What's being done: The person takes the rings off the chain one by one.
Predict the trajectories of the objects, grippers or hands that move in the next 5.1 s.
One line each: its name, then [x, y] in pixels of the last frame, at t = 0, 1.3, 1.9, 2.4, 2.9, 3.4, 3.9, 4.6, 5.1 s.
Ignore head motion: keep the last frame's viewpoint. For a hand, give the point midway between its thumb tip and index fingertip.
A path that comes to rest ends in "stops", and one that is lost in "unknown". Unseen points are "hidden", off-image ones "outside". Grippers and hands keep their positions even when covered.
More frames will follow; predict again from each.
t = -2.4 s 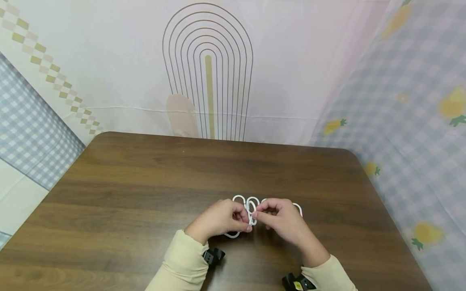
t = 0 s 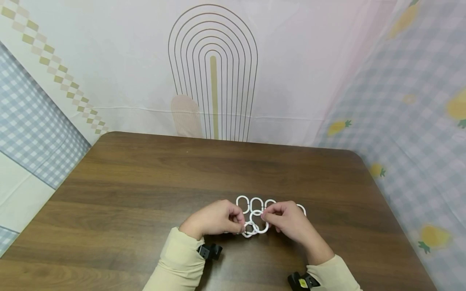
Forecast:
white plastic C-shaped ring: [259, 222] [265, 217] [265, 216] [270, 215] [272, 215] [273, 214] [276, 211] [283, 209] [287, 207]
right hand: [263, 217] [268, 213] [268, 212] [271, 211] [274, 211] [276, 210] [280, 208] [287, 206] [292, 206]

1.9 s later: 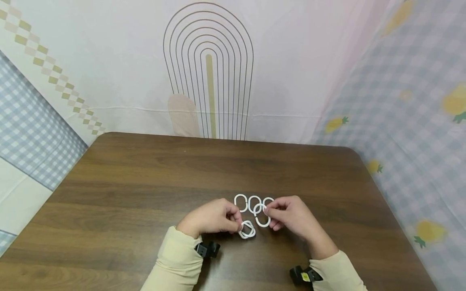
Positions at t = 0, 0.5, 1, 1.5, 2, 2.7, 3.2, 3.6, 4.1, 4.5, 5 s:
white plastic C-shaped ring: [263, 215] [267, 214] [270, 213] [271, 213] [273, 209] [280, 207] [284, 205] [289, 205] [292, 204] [295, 205] [299, 206]
right hand: [265, 211] [269, 210] [272, 210] [274, 209] [278, 206] [285, 205] [290, 204] [295, 203] [298, 204] [301, 203] [305, 204]

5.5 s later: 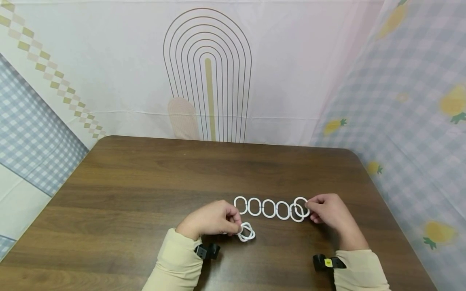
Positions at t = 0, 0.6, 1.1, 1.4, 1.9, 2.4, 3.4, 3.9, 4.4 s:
white plastic C-shaped ring: [301, 208] [306, 209] [310, 209] [310, 210] stops
right hand: [308, 206] [312, 208] [316, 208] [316, 208] [317, 211] [318, 214] [288, 209] [260, 230] [254, 233]

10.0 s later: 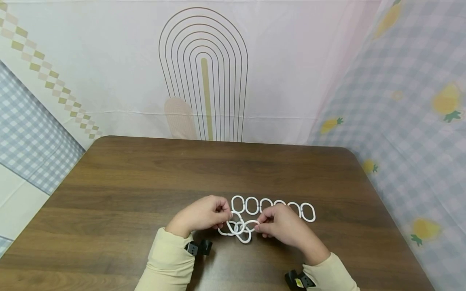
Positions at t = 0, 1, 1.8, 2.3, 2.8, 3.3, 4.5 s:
white plastic C-shaped ring: [235, 222] [234, 222] [233, 221] [230, 220] [228, 218] [223, 212] [222, 209]
left hand: [231, 218] [231, 218] [231, 216] [229, 213] [226, 211] [224, 206] [223, 201]

